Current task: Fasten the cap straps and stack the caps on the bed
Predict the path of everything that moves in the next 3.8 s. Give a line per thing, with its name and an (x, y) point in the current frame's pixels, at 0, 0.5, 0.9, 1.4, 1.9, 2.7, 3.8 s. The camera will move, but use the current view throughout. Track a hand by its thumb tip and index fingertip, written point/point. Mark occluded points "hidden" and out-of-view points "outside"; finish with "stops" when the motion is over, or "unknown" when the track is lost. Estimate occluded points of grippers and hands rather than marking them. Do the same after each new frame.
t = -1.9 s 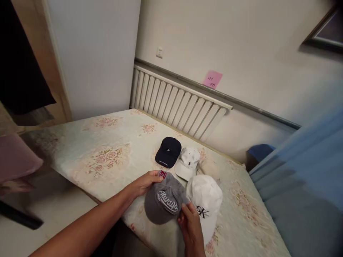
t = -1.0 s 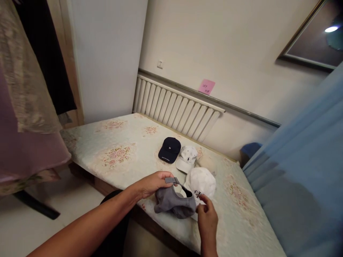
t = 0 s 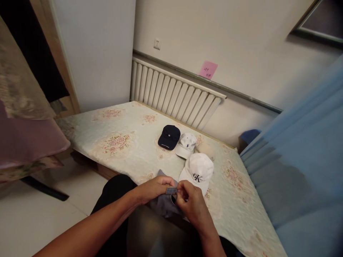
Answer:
gray cap with white lettering: (166, 202) (168, 206) (168, 209) (166, 211) (169, 209) (165, 207) (136, 149)
left hand: (177, 190)/(174, 193) (178, 188)/(175, 191) (177, 194)/(175, 196) (175, 193)/(174, 194) (172, 191)/(171, 194) (169, 187)/(167, 188) (135, 136)/(131, 134)
right hand: (180, 193)/(178, 193) (178, 193)/(178, 189) (179, 197)/(179, 196) (178, 192)/(180, 192) (187, 195)/(187, 195) (176, 197)/(175, 201) (154, 141)/(153, 138)

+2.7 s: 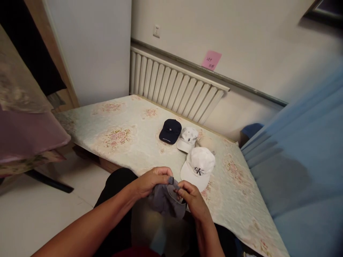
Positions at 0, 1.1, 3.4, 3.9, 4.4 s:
gray cap with white lettering: (168, 199) (137, 143) (135, 140) stops
white CK cap: (199, 166) (199, 166) (186, 167) (184, 164) (183, 164)
left hand: (172, 180)/(170, 181) (136, 130)/(132, 128) (171, 152)/(176, 150) (169, 152)/(175, 146) (169, 150)/(174, 148)
right hand: (178, 190)/(177, 193) (155, 135)/(154, 132) unknown

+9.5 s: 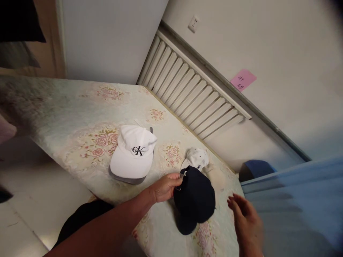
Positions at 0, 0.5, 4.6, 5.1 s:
navy cap: (194, 198) (190, 202) (140, 144) (140, 144)
white Polo cap: (196, 158) (196, 158) (195, 164) (184, 186)
left hand: (184, 181)/(186, 182) (184, 180)/(183, 183) (174, 184)/(174, 185) (171, 168)/(177, 171)
right hand: (229, 199)/(232, 196) (186, 188)/(179, 185) (194, 180)/(194, 180) (196, 220)/(190, 218)

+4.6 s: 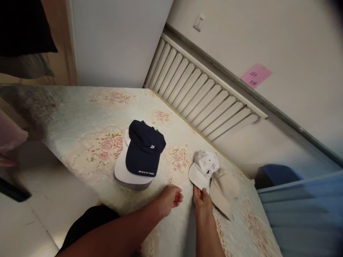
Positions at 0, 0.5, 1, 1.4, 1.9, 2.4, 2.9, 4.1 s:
white Polo cap: (204, 168) (191, 193) (202, 212) (203, 215) (198, 225) (194, 225) (192, 227) (190, 227)
left hand: (181, 190)/(181, 192) (177, 173)/(184, 177) (192, 189)/(195, 184) (197, 203)/(202, 189) (196, 204)/(201, 196) (199, 196)/(201, 198) (196, 197)/(200, 199) (191, 189)/(191, 192)
right hand: (203, 186)/(203, 186) (207, 233)/(200, 230) (230, 244)/(233, 241) (219, 191)/(214, 185) (199, 188)/(195, 189) (203, 190)/(193, 189) (194, 194)/(188, 188) (199, 192)/(193, 192)

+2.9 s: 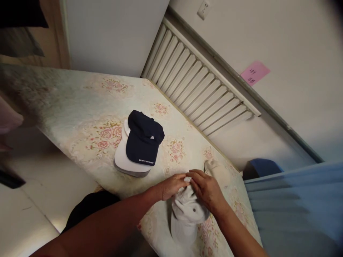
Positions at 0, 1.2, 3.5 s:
white Polo cap: (188, 208) (186, 208) (146, 136)
left hand: (193, 183)/(196, 185) (189, 176)/(188, 179) (182, 179)/(179, 181)
right hand: (190, 180)/(185, 176) (194, 180)/(189, 179) (183, 170)/(184, 165)

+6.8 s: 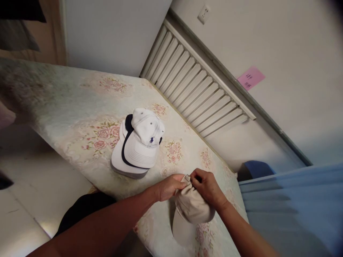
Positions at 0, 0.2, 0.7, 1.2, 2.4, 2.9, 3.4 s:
beige cap: (192, 208) (192, 208) (192, 208) (191, 207) (185, 199) (171, 121) (145, 141)
left hand: (190, 187)/(194, 185) (189, 187)/(193, 186) (191, 186)/(196, 186) (190, 183)/(193, 182) (172, 164)/(177, 169) unknown
right hand: (192, 178)/(192, 182) (193, 180)/(189, 181) (196, 173)/(198, 178) (195, 178)/(188, 174) unknown

